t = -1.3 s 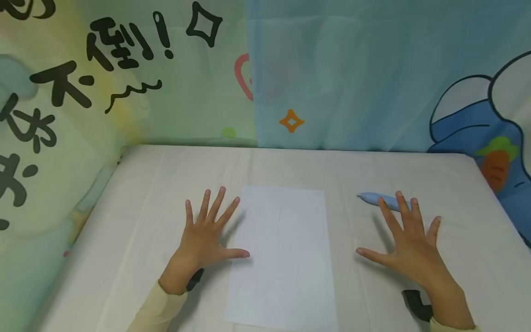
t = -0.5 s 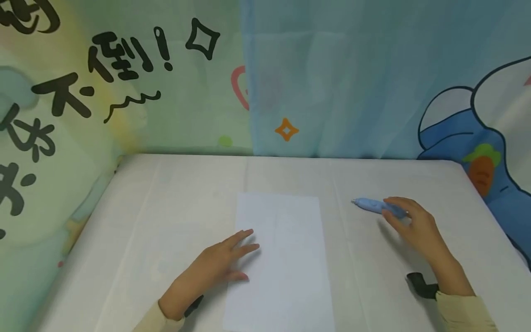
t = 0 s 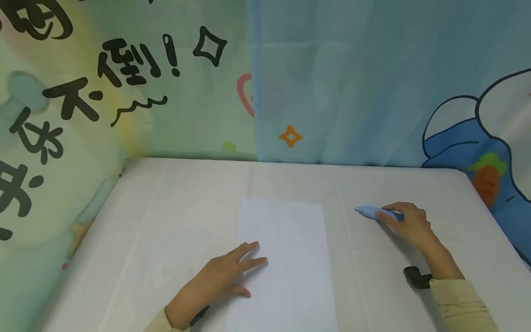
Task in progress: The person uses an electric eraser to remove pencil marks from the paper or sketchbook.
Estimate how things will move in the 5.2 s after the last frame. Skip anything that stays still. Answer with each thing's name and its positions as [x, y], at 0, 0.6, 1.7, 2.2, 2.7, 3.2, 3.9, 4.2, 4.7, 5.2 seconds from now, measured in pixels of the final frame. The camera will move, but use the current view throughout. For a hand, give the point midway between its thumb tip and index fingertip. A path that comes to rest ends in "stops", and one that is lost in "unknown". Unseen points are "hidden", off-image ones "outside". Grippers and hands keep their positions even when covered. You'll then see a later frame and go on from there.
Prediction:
light blue electric eraser: [380, 214] [383, 222] [393, 209] [391, 204] [378, 206] [345, 205] [326, 205] [319, 205] [304, 204] [299, 201]
right hand: [390, 207] [390, 212] [396, 203] [397, 199] [381, 202] [349, 203] [330, 202] [324, 202] [311, 202] [306, 200]

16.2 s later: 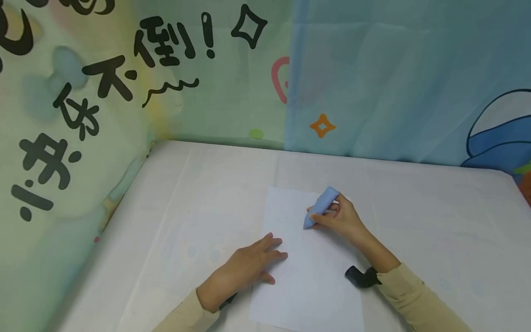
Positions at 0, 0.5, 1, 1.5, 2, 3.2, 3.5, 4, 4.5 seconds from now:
light blue electric eraser: [321, 207] [321, 206] [322, 206] [321, 212] [320, 216] [320, 214] [320, 218] [319, 222] [320, 215]
right hand: [330, 206] [330, 205] [330, 206] [329, 212] [327, 215] [329, 213] [328, 218] [328, 221] [329, 214]

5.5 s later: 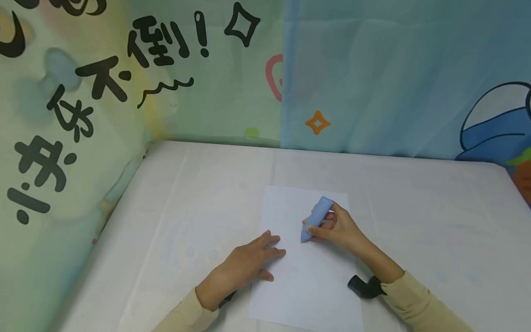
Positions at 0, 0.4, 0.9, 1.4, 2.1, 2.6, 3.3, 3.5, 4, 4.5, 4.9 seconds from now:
light blue electric eraser: [317, 219] [317, 210] [320, 200] [322, 191] [321, 197] [320, 206] [319, 203] [319, 204] [322, 212] [350, 218] [337, 205]
right hand: [325, 217] [325, 211] [328, 199] [331, 192] [329, 197] [328, 206] [327, 203] [327, 203] [331, 210] [357, 215] [344, 205]

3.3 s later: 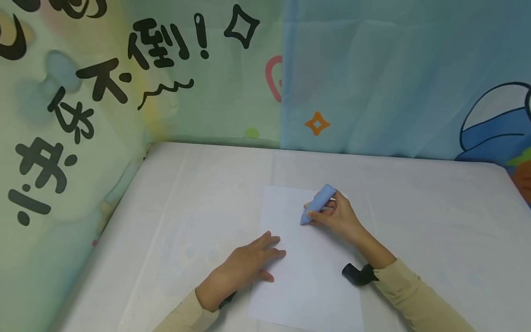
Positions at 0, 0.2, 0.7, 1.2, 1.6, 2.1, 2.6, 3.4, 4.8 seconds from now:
light blue electric eraser: [319, 204] [319, 204] [322, 213] [350, 219] [337, 206] [321, 203] stops
right hand: [327, 204] [327, 203] [331, 210] [357, 216] [344, 206] [329, 203] stops

